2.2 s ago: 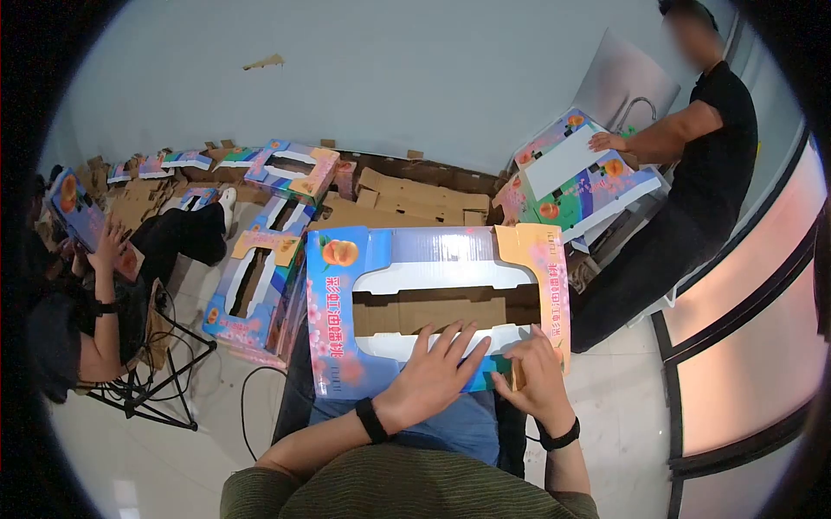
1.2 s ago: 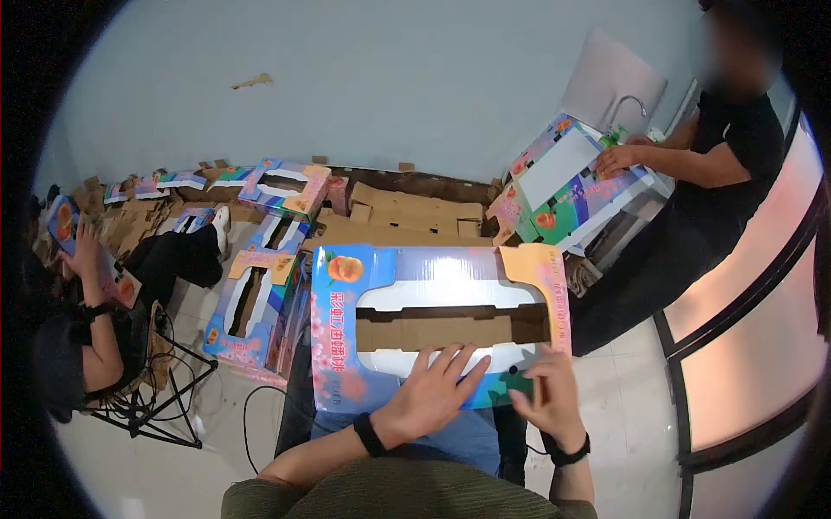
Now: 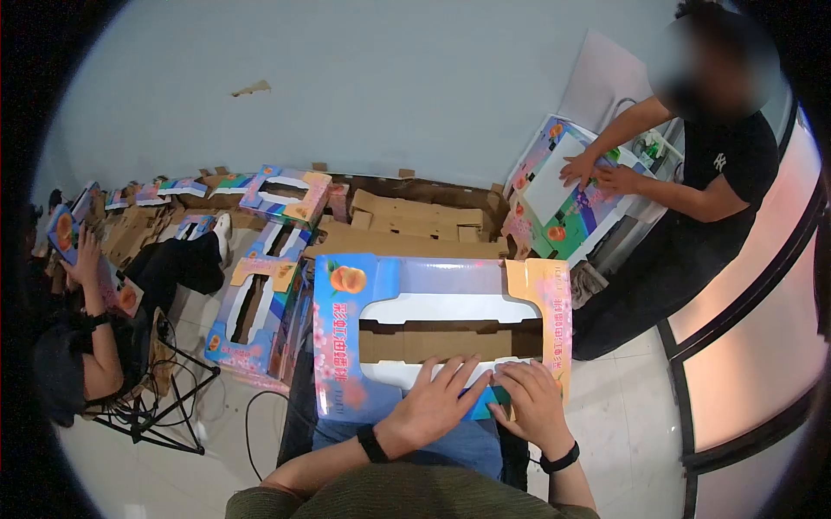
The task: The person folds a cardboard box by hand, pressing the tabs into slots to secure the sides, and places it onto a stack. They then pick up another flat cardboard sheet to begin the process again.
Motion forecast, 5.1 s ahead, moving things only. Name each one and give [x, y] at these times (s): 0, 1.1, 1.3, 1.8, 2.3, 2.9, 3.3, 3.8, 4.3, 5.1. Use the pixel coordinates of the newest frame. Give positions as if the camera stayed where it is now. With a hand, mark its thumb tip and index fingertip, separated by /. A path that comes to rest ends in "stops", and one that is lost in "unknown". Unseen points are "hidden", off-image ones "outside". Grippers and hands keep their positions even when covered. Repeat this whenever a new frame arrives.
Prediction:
peach-printed cardboard box with brown interior: [444, 341] [445, 343] [445, 340] [445, 340] [448, 347] [450, 347] [447, 347] [442, 362] [442, 354] [437, 353]
left hand: [463, 402]/[484, 370] [456, 426]/[488, 377] [455, 424]/[488, 375] [455, 422]/[488, 375] [452, 425]/[484, 379] [453, 423]/[485, 378] [455, 419]/[489, 377] [432, 437]/[469, 395] [456, 430]/[483, 386] [392, 428]/[392, 409]
right hand: [493, 405]/[497, 375] [523, 320]/[532, 266] [511, 306]/[520, 263] [514, 301]/[525, 270] [587, 288]/[581, 268] [615, 315]/[612, 327] [490, 437]/[499, 422] [586, 313]/[584, 301] [499, 458]/[503, 423] [434, 433]/[451, 371]

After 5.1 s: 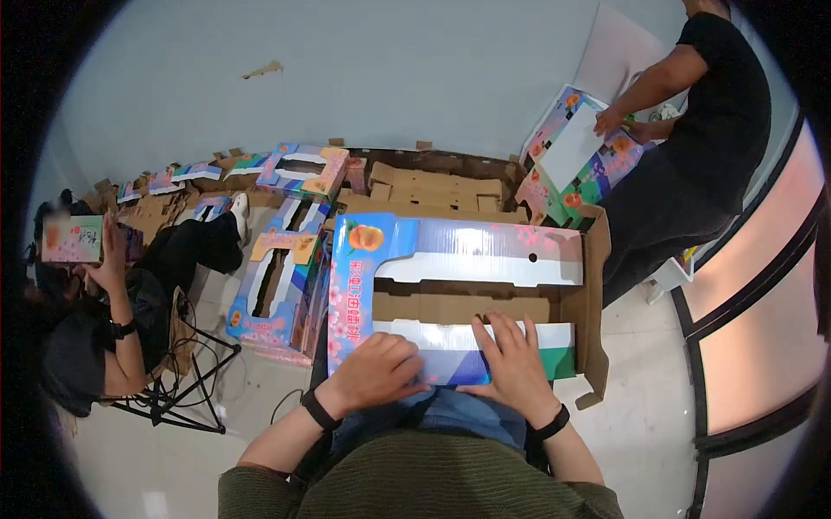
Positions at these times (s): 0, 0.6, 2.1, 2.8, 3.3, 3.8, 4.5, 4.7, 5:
peach-printed cardboard box with brown interior: [465, 305] [454, 310] [431, 319] [443, 317] [440, 316] [442, 323] [451, 334] stops
left hand: [420, 385]/[419, 363] [412, 405]/[423, 368] [405, 270]/[404, 232] [407, 270]/[399, 234] [422, 277]/[414, 239] [421, 277]/[419, 231] [424, 262]/[430, 247] [429, 257]/[432, 248] [426, 241]/[422, 239]
right hand: [462, 390]/[479, 323] [464, 393]/[476, 329] [468, 400]/[470, 333] [510, 391]/[504, 335] [506, 332]/[478, 267] [451, 303]/[437, 239] [445, 310]/[441, 243] stops

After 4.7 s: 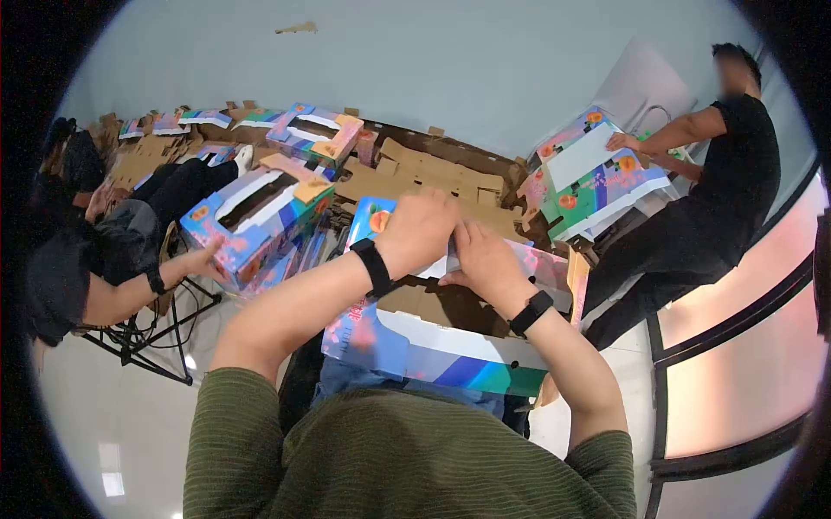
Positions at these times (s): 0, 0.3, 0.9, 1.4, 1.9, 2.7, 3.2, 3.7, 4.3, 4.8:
peach-printed cardboard box with brown interior: [449, 305] [449, 305] [437, 309] [448, 299] [449, 286] [470, 296] [468, 305] [478, 299] [478, 302] [464, 284]
left hand: [438, 229]/[442, 221] [439, 214]/[435, 211] [308, 185]/[314, 177] [281, 187]/[298, 183] [283, 196]/[296, 195] [382, 349]/[402, 310] [305, 325]/[326, 259] [316, 270]/[321, 246] [345, 389]/[362, 372] [303, 307]/[327, 286]
right hand: [443, 283]/[457, 222] [443, 284]/[456, 219] [509, 289]/[506, 227] [599, 256]/[596, 251] [568, 206]/[580, 202] [524, 332]/[527, 287] [578, 338]/[581, 307] [573, 318]/[576, 292] [657, 312]/[652, 299] [589, 407]/[588, 389]

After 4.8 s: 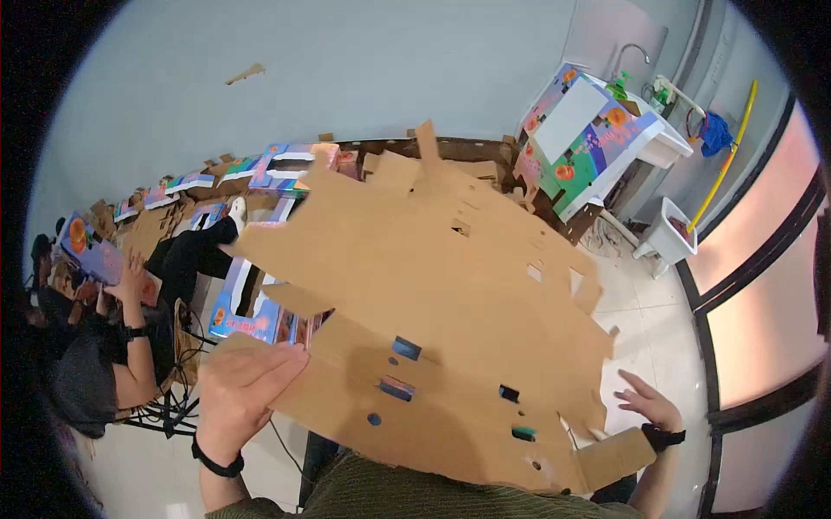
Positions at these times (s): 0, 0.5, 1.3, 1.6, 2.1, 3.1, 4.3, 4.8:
peach-printed cardboard box with brown interior: [454, 309] [435, 281] [437, 263] [428, 211] [428, 195] [429, 213] stops
left hand: [284, 382]/[298, 360] [229, 377]/[230, 340] [269, 281]/[281, 237] [301, 117]/[319, 95] [320, 139]/[342, 111] [349, 295]/[348, 272] [347, 282]/[350, 277] [349, 208]/[346, 212]
right hand: [623, 397]/[622, 375] [649, 393]/[653, 331] [598, 370]/[584, 320] [592, 170]/[567, 145] [544, 147]/[522, 125] [534, 337]/[562, 303] [554, 302]/[559, 290] [532, 231]/[533, 235]

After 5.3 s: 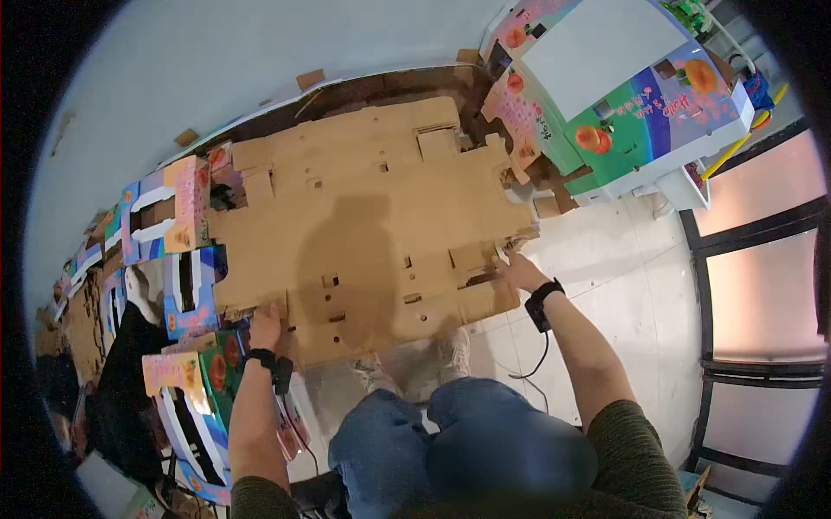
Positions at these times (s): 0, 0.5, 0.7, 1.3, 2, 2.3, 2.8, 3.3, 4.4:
flat peach-printed cardboard sheet with white panel: [601, 54] [601, 54] [601, 54] [601, 54] [625, 80] [616, 68] [628, 72] [626, 78] [618, 84]
left hand: [275, 308]/[261, 311] [287, 313]/[270, 310] [300, 314]/[285, 314] [334, 175]/[325, 180] [408, 67]/[411, 67] [538, 90]/[514, 85] [563, 93]/[535, 94] [507, 122]/[514, 134] [520, 92]/[539, 103]
right hand: [490, 257]/[506, 256] [477, 255]/[496, 253] [482, 264]/[498, 260] [570, 74]/[563, 59] [673, 46]/[681, 38] [680, 45]/[682, 28] [690, 48]/[697, 34] [681, 47]/[696, 35] [681, 48]/[692, 37]

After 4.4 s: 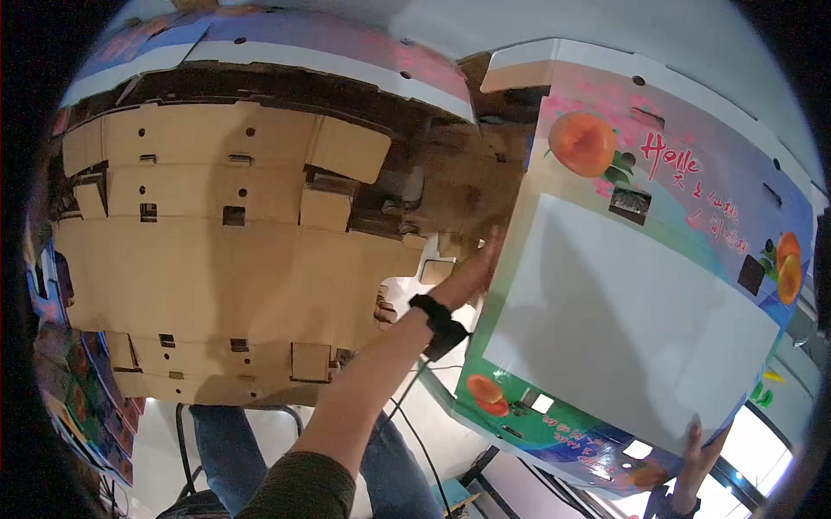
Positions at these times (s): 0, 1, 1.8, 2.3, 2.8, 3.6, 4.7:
flat peach-printed cardboard sheet with white panel: [623, 315] [641, 319] [655, 319] [668, 333] [676, 334] [665, 329] [657, 334]
left hand: [501, 230]/[517, 234] [502, 257]/[501, 243] [562, 260]/[549, 249] [584, 259]/[585, 224] [589, 256]/[588, 216] [568, 282]/[573, 243] [581, 190]/[581, 133]
right hand: [699, 423]/[727, 403] [699, 421]/[730, 407] [701, 425]/[732, 415] stops

